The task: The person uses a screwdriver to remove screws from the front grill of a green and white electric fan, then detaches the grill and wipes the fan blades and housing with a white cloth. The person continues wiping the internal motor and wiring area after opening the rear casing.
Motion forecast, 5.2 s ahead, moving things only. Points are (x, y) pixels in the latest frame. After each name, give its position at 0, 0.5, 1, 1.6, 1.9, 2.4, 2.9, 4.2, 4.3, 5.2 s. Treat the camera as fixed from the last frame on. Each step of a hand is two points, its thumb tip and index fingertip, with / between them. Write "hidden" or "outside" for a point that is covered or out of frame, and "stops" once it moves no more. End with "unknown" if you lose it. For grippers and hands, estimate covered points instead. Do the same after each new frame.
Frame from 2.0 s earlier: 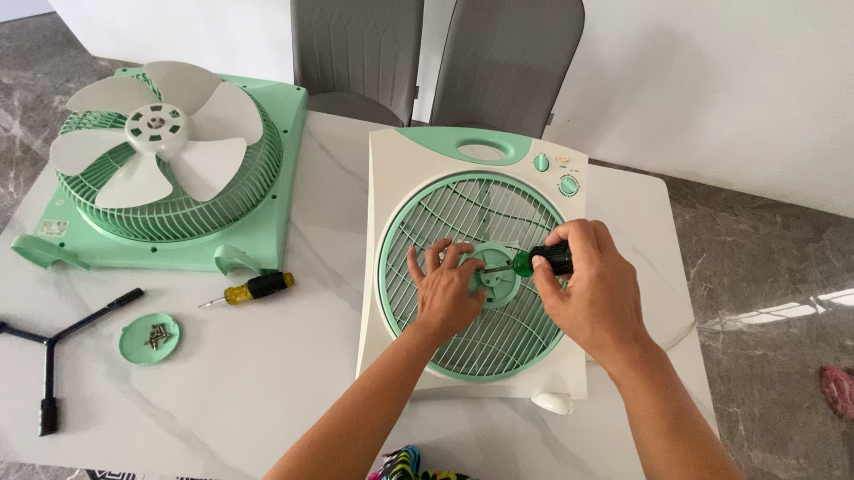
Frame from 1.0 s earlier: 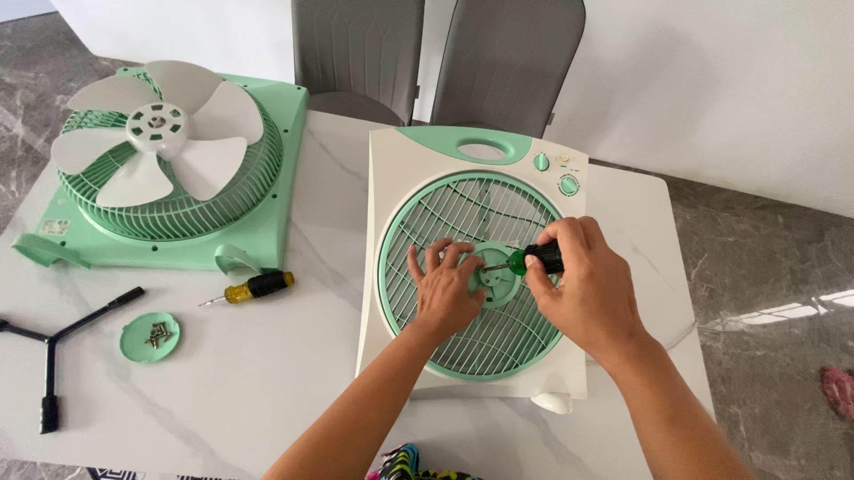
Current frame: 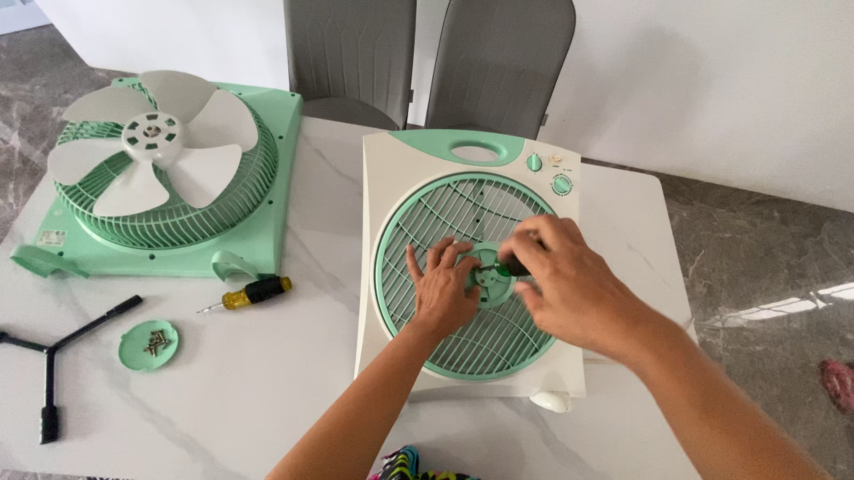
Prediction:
green and black screwdriver: (512, 267) (518, 259) (518, 260) (519, 263) (520, 254) (516, 257) (523, 251) (194, 278) (196, 278) (389, 246)
left hand: (473, 295)/(478, 270) (477, 283)/(478, 270) (477, 283)/(479, 272) (477, 282)/(479, 272) (478, 282)/(478, 270) (476, 281)/(476, 272) (474, 269)/(473, 257) (125, 368)/(128, 360) (135, 363)/(141, 355) (307, 272)/(309, 266)
right hand: (500, 285)/(498, 257) (513, 266)/(516, 219) (524, 271)/(526, 219) (539, 267)/(554, 248) (516, 264)/(543, 222) (524, 258)/(533, 238) (526, 260)/(532, 234) (212, 251)/(220, 241) (212, 255)/(220, 244) (411, 234)/(420, 223)

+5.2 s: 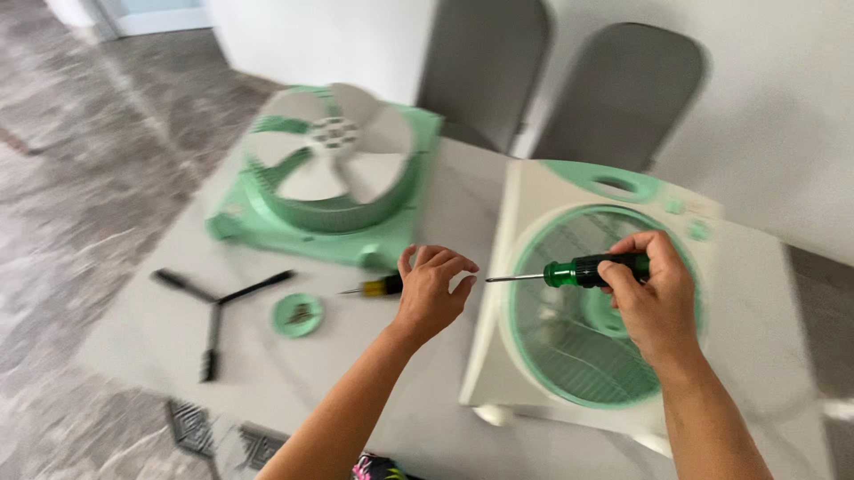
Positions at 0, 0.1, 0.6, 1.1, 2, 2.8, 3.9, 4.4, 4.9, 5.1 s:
green and black screwdriver: (576, 272) (631, 287) (739, 332) (718, 327) (712, 325) (701, 330) (680, 323) (704, 320) (695, 324) (698, 324)
left hand: (471, 280)/(473, 275) (516, 294)/(519, 284) (621, 343)/(618, 302) (619, 345)/(614, 306) (619, 346)/(613, 309) (613, 329)/(617, 318) stops
right hand: (605, 265)/(614, 256) (663, 279)/(675, 270) (759, 330)/(780, 319) (735, 325)/(755, 314) (724, 326)/(745, 315) (719, 351)/(708, 318) (710, 329)/(722, 303) (708, 329)/(703, 297) (699, 336)/(702, 309) (705, 340)/(706, 308)

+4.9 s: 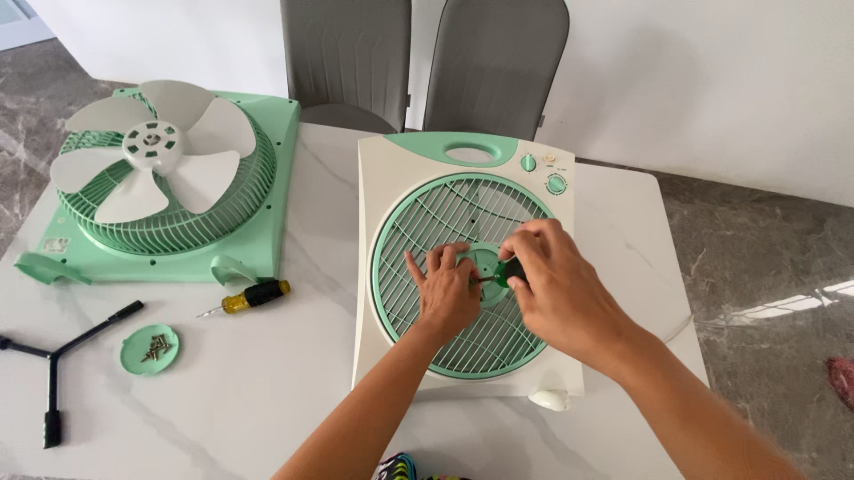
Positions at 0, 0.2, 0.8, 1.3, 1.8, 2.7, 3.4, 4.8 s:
green and black screwdriver: (507, 273) (507, 273) (510, 272) (516, 268) (513, 273) (511, 274) (513, 276) (361, 278)
left hand: (475, 287)/(474, 282) (474, 287)/(473, 281) (474, 288)/(473, 283) (473, 287)/(474, 276) (473, 286)/(474, 281) (470, 289)/(471, 286) (472, 287)/(472, 284) (233, 335)/(233, 329)
right hand: (513, 285)/(510, 257) (517, 288)/(509, 256) (498, 283)/(515, 234) (517, 280)/(542, 250) (514, 275)/(533, 251) (510, 292)/(531, 245) (520, 291)/(512, 256) (400, 250)/(404, 248)

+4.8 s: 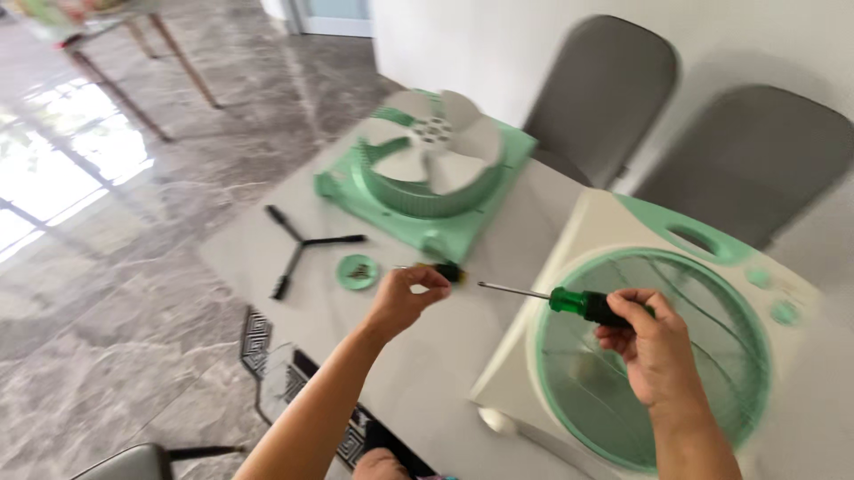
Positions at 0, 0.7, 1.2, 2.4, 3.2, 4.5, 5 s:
green and black screwdriver: (576, 303) (425, 291) stops
round green fan grill: (650, 357) (650, 357) (650, 357) (662, 354) (666, 357) outside (830, 367)
left hand: (446, 291)/(446, 288) (357, 270)/(360, 260) (351, 265)/(358, 256) (608, 325)/(617, 316) (598, 309)/(603, 299) (725, 315)/(738, 306) (694, 298)/(706, 285)
right hand: (618, 299)/(619, 299) (430, 298)/(444, 298) (425, 305)/(443, 306) (645, 372)/(705, 347) (636, 367)/(689, 339) outside/(853, 377) outside

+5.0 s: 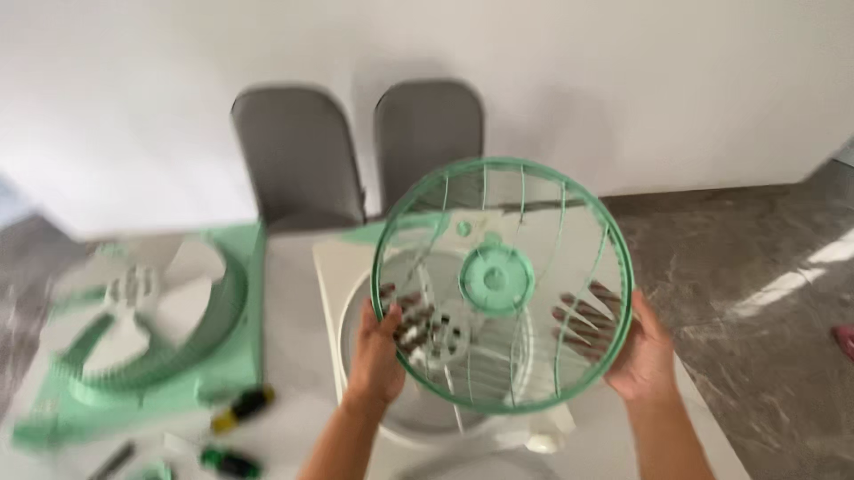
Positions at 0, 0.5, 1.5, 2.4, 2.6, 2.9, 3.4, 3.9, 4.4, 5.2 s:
round green fan grill: (499, 283) (591, 270) (556, 254) (562, 258) stops
white and green fan housing: (434, 333) (434, 333) (434, 333) (434, 333) (434, 333) (435, 344) (429, 318) (425, 279) (416, 283) (406, 285)
white cloth: hidden (451, 337) (451, 337) (451, 337) (451, 337) (451, 337) (451, 337) (451, 337) (451, 337) (403, 354)
left hand: (393, 308)/(396, 289) (477, 268)/(480, 260) (529, 271)/(536, 269) (436, 301)/(436, 298) (346, 318)/(320, 317) (326, 318)/(330, 343) (314, 301)/(324, 324) (294, 278)/(306, 294) (324, 289)/(296, 291) (273, 307)/(291, 300)
right hand: (637, 294)/(590, 289) (673, 324)/(669, 312) (602, 287)/(604, 284) (546, 282)/(548, 275) (506, 281)/(519, 274) (508, 269)/(512, 286) (525, 256)/(523, 263) (552, 250)/(548, 251) (467, 358)/(469, 352) (399, 371)/(400, 370)

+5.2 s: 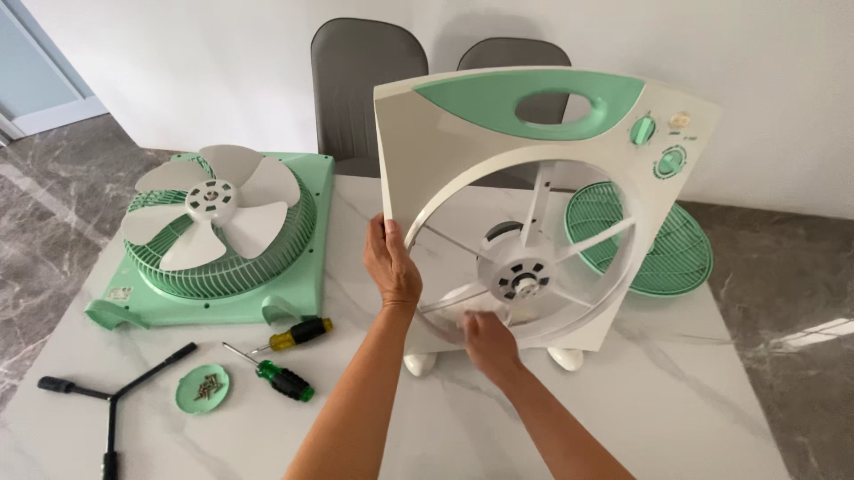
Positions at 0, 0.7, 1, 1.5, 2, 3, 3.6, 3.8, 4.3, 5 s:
white and green fan housing: (524, 227) (539, 249) (548, 265) (599, 313) (549, 303) (580, 303) (572, 311) (580, 305) (572, 299) (586, 299)
white cloth: (470, 304) (581, 233) (533, 233) (544, 246) (603, 223) (551, 174) (592, 173) (508, 181) (616, 243) (650, 243)
left hand: (389, 221)/(397, 221) (406, 239)/(405, 241) (405, 252)/(402, 250) (497, 145)/(467, 164) (484, 141)/(463, 155) (439, 124)/(455, 179) (405, 68)/(457, 148) (398, 54)/(457, 130) (503, 154)/(461, 159) (497, 152)/(464, 158)
right hand: (468, 317)/(466, 318) (553, 231)/(591, 216) (537, 239)/(564, 209) (554, 257)/(587, 230) (565, 217)/(603, 179) (490, 184)/(516, 142) (524, 173)/(541, 136) (421, 190)/(437, 143) (571, 243)/(602, 223) (639, 258)/(656, 246)

